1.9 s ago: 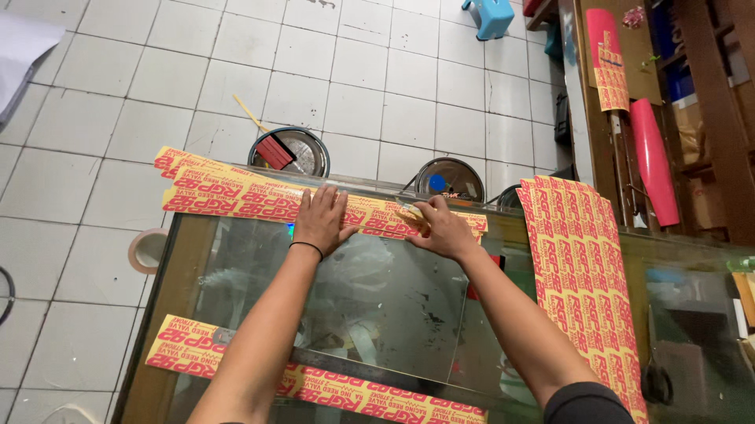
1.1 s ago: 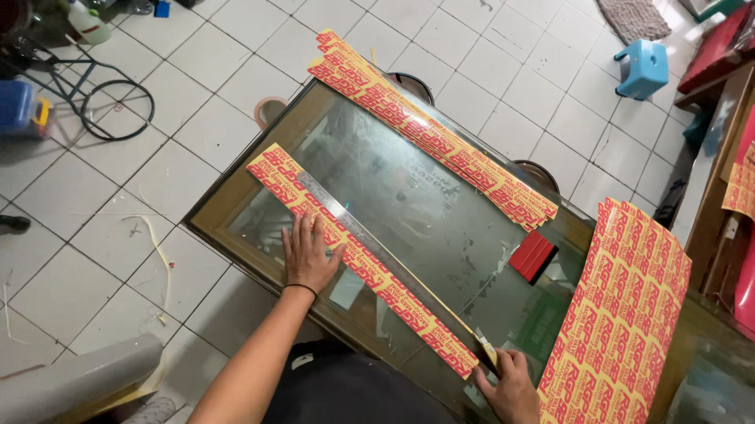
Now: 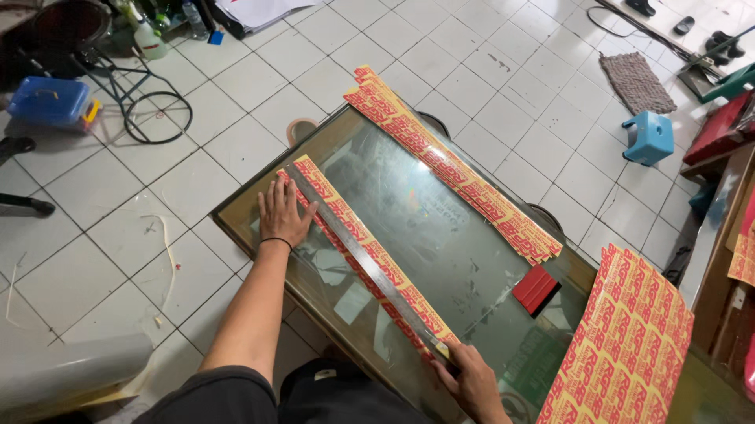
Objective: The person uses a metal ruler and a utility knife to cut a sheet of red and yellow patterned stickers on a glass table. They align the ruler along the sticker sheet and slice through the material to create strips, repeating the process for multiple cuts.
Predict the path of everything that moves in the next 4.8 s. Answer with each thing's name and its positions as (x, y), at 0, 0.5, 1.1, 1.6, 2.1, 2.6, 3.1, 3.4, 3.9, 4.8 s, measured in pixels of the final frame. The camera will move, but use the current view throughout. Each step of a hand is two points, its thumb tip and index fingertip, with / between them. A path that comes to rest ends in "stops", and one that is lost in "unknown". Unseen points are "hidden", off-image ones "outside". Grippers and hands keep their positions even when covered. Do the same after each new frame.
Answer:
yellow utility knife: (440, 349) (429, 342) (427, 344) (501, 383) stops
right hand: (437, 364)/(443, 342) (427, 358)/(434, 339) (426, 357)/(432, 338) (468, 388)/(512, 373) stops

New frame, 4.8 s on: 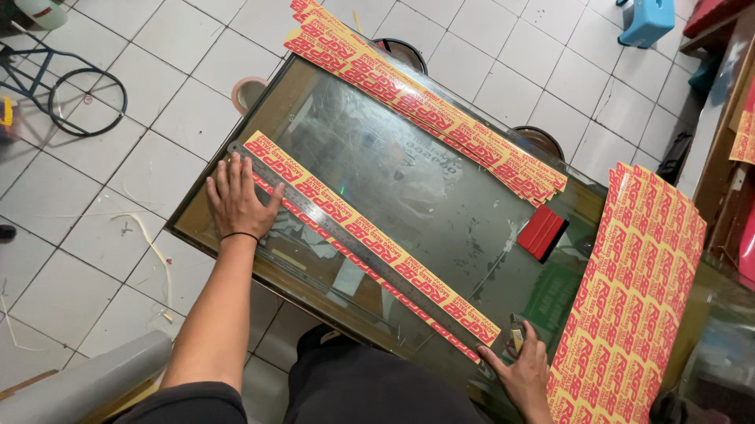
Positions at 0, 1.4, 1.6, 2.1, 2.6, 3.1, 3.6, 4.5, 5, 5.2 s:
yellow utility knife: (517, 336) (269, 164) (290, 186) (331, 212) (333, 212) (400, 269) (397, 265) (443, 305) (511, 357) (525, 355)
long metal ruler: (361, 253) (347, 242) (350, 245) (347, 238) (350, 242) (355, 244) (356, 248) (361, 253) (371, 254) (357, 261)
red and yellow sticker strip: (365, 246) (352, 238) (353, 246) (349, 235) (353, 238) (359, 241) (361, 243) (366, 248) (377, 249) (366, 251)
left hand: (281, 187)/(246, 159) (272, 192)/(246, 157) (299, 201)/(248, 160) (322, 217)/(278, 186) (370, 258)/(318, 219) (370, 257)/(321, 221) (434, 313)/(377, 265) (431, 309)/(378, 264) (433, 306)/(376, 259) (427, 314)/(384, 269)
right hand: (482, 347)/(525, 323) (276, 174)/(285, 177) (295, 199)/(310, 201) (344, 229)/(352, 224) (343, 227)/(349, 225) (411, 288)/(417, 282) (411, 285)/(416, 278) (450, 318)/(450, 313) (525, 376)/(513, 356) (530, 373)/(522, 352)

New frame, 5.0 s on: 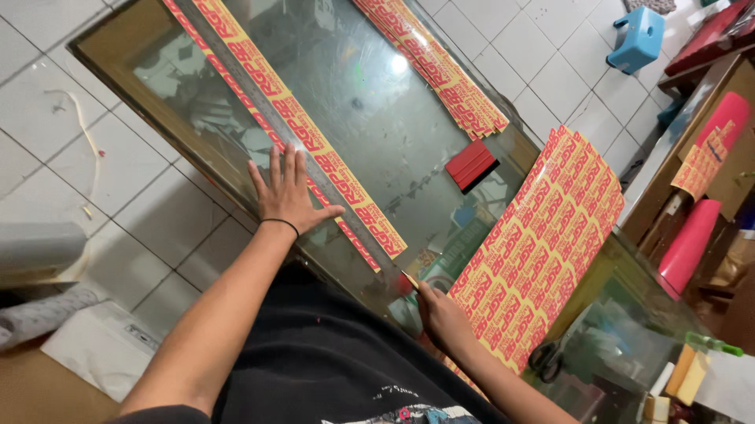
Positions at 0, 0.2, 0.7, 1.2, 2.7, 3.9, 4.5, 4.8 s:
yellow utility knife: (410, 280) (422, 275) (351, 185) (417, 138) (440, 45) (446, 55) (518, 232) (506, 250)
long metal ruler: (294, 141) (276, 143) (266, 147) (264, 135) (265, 141) (265, 141) (258, 108) (279, 127)
red and yellow sticker strip: (300, 137) (287, 133) (273, 128) (277, 109) outside (375, 0) stops
red and yellow sticker strip: hidden hidden (292, 107) (317, 47) outside outside stops
wide red and yellow sticker sheet: (537, 253) (537, 253) (537, 253) (537, 253) (537, 253) (537, 253) (535, 254) (528, 266)
left hand: (345, 211)/(298, 149) (336, 215)/(304, 161) (313, 171)/(276, 121) (307, 161)/(293, 121) outside (362, 19)/outside (347, 206)/(368, 162) (369, 213)/(386, 178)
right hand: (418, 297)/(414, 281) (422, 291)/(420, 273) (348, 211)/(369, 189) (396, 165)/(399, 159) (422, 79)/(451, 58) (432, 91)/(453, 67) (503, 229)/(524, 249) (501, 243)/(528, 269)

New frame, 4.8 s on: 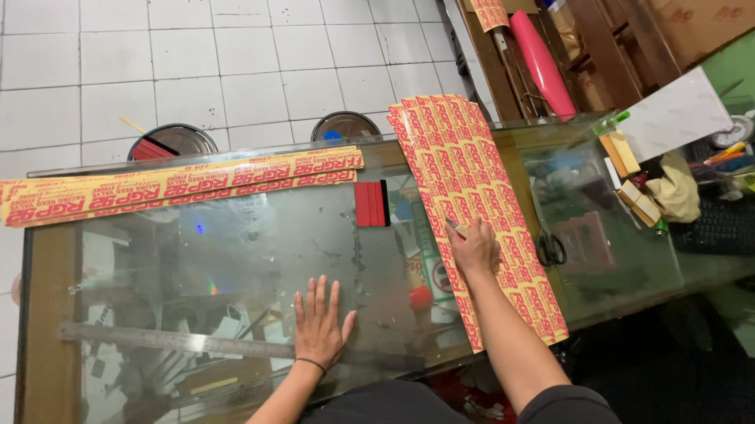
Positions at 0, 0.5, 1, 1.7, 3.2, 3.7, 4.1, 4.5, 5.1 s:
yellow utility knife: (455, 227) (446, 269) (313, 323) (380, 200) (376, 214) stops
long metal ruler: (230, 346) (270, 342) stops
red squeegee: (372, 204) (372, 204) (372, 204) (368, 205) (376, 270) (285, 305) (440, 291) (287, 288) (54, 270)
wide red and yellow sticker sheet: (478, 218) (430, 213) (248, 329) (244, 340) (228, 299) (242, 289) (235, 295) (233, 302) (257, 291)
left hand: (354, 315)/(336, 283) (372, 261)/(356, 245) (151, 388)/(165, 388) (143, 397)/(159, 405) (213, 315)/(190, 286) (220, 304)/(199, 277) (227, 309)/(199, 281) (299, 288)/(289, 287) (59, 266)/(36, 280)
right hand: (447, 225)/(479, 216) (439, 255)/(445, 246) (311, 330)/(312, 299) (365, 208)/(380, 214) (366, 278)/(384, 282) (270, 320)/(289, 320) (435, 301)/(447, 305) (316, 318)/(315, 296) (326, 293)/(336, 273)

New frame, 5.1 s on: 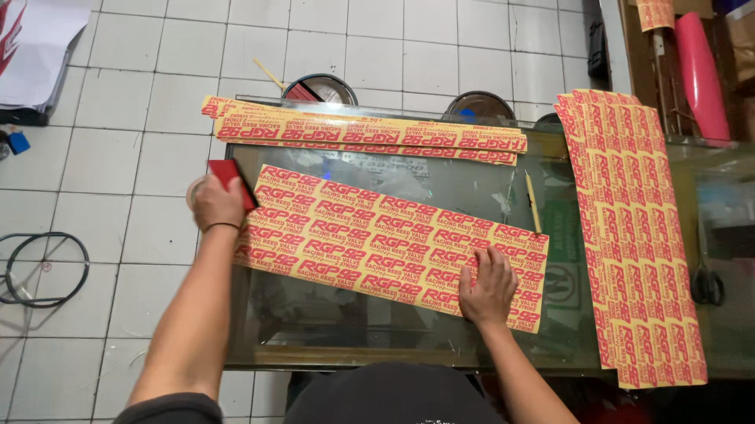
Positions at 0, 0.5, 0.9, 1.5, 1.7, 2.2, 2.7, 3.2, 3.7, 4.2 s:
yellow utility knife: (533, 204) (533, 204) (533, 204) (533, 204) (533, 204) (529, 231) (483, 323) (504, 329) (508, 332) (442, 337)
long metal ruler: hidden hidden hidden hidden hidden (561, 313) (503, 309) (455, 305) (440, 305) (410, 320)
red squeegee: (232, 183) (341, 250) (180, 247) (544, 249) (562, 234) stops
wide red and yellow sticker sheet: (389, 247) (392, 243) (393, 243) (388, 248) (386, 245) (391, 250) (393, 253) (387, 244) (372, 238) (344, 245)
left hand: (237, 180)/(218, 187) (344, 250)/(332, 252) (189, 248)/(171, 264) (453, 307)/(435, 276) (462, 305)/(434, 274) (508, 337)/(503, 317) (398, 295)/(377, 283) (333, 257)/(294, 241) (321, 257)/(281, 243) (297, 275)/(253, 269)
right hand: (464, 268)/(477, 251) (464, 268)/(477, 251) (466, 269)/(477, 253) (561, 237)/(562, 239) (564, 217)/(588, 204) (532, 238)/(539, 237) (493, 331)/(493, 312) (508, 335)/(513, 324) (515, 350)/(527, 341) (454, 348)/(458, 332)

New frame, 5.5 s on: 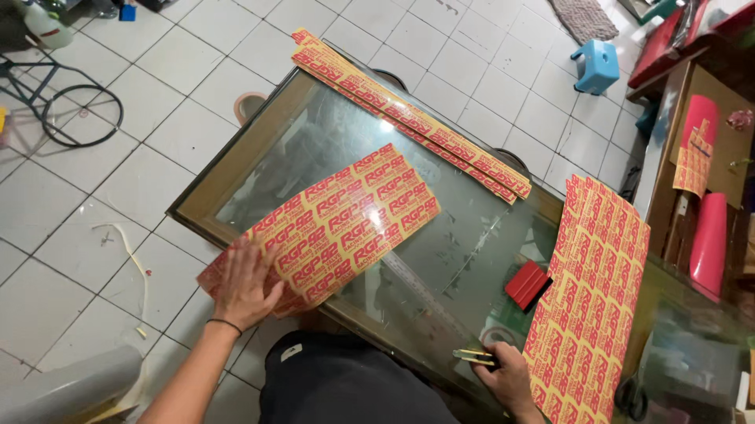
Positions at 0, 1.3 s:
yellow utility knife: (475, 356) (391, 265)
long metal ruler: (407, 280) (343, 208)
wide red and yellow sticker sheet: (324, 232) (338, 222)
left hand: (282, 285)/(278, 245) (366, 248)/(333, 229)
right hand: (476, 362)/(485, 357) (396, 273)/(406, 263)

